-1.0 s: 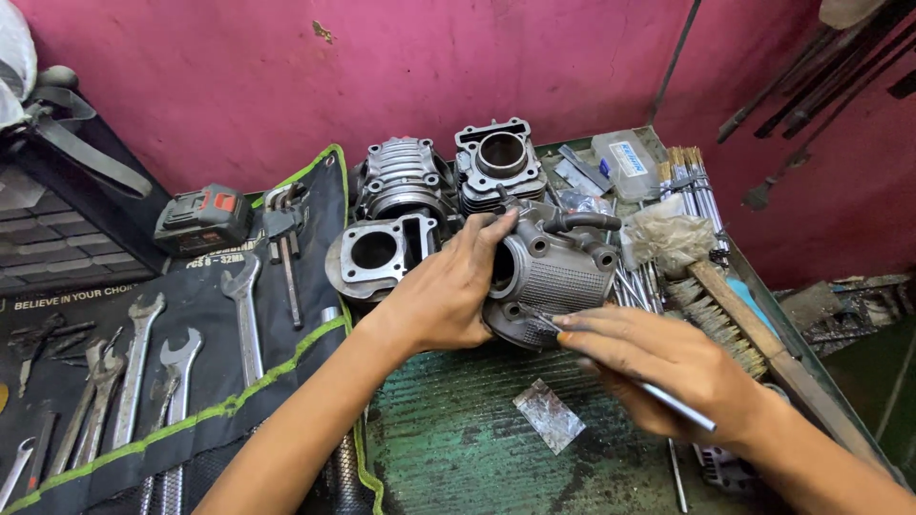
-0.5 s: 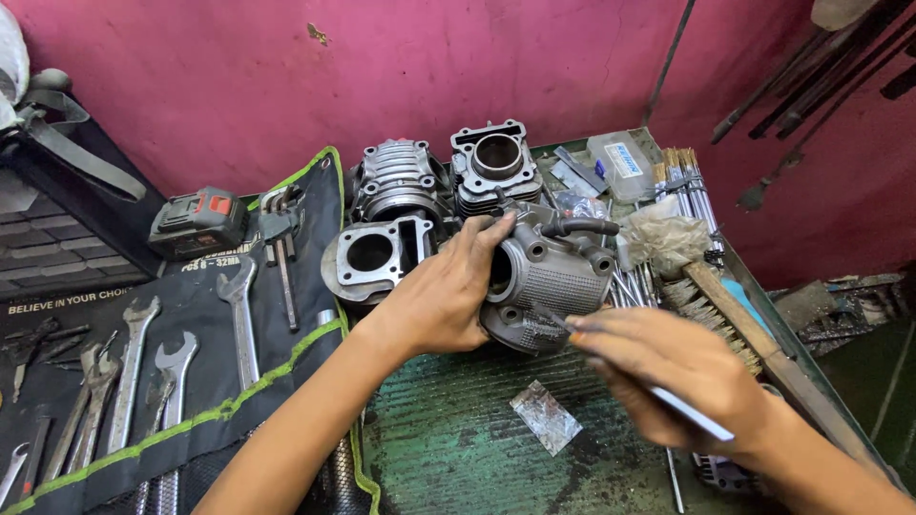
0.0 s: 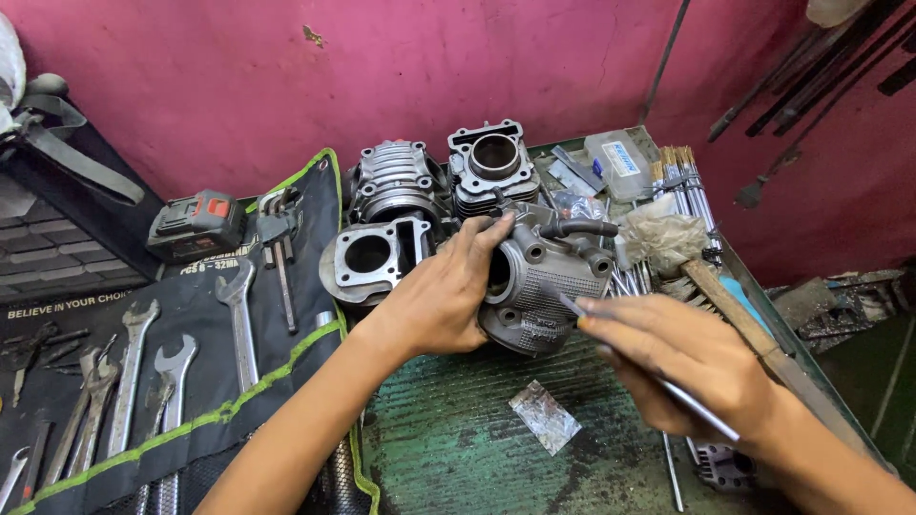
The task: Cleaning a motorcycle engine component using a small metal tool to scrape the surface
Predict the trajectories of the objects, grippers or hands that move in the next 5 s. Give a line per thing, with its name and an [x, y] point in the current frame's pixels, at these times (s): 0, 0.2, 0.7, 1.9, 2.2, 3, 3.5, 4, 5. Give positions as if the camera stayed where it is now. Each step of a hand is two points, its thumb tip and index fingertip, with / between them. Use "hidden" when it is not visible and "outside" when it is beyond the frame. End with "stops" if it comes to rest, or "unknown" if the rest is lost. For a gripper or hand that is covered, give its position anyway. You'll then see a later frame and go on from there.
thin metal scraping tool: [648, 368] [624, 385] [635, 381] [645, 361] [616, 409] [625, 393] [625, 380] [651, 362] [635, 386]
right hand: [612, 351]/[590, 326] [598, 376]/[566, 353] [605, 367]/[578, 342] [618, 341]/[587, 319] [580, 402]/[554, 377] [589, 392]/[563, 371] [608, 371]/[579, 339] [624, 340]/[597, 313] [608, 370]/[579, 345]

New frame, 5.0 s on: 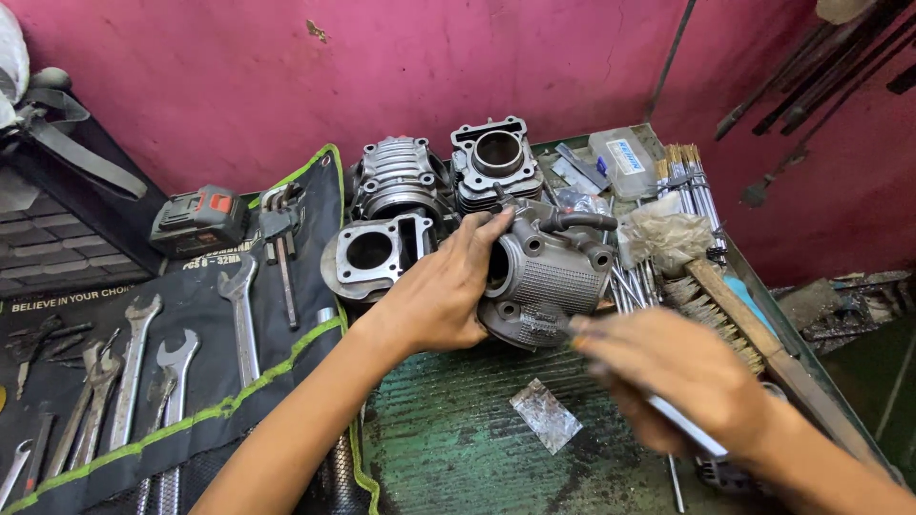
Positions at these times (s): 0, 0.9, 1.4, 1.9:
thin metal scraping tool: [637, 388] [648, 373] [635, 375] [617, 407]
right hand: [609, 371]/[581, 346] [616, 357]/[588, 329] [600, 380]/[572, 355] [595, 401]/[568, 374]

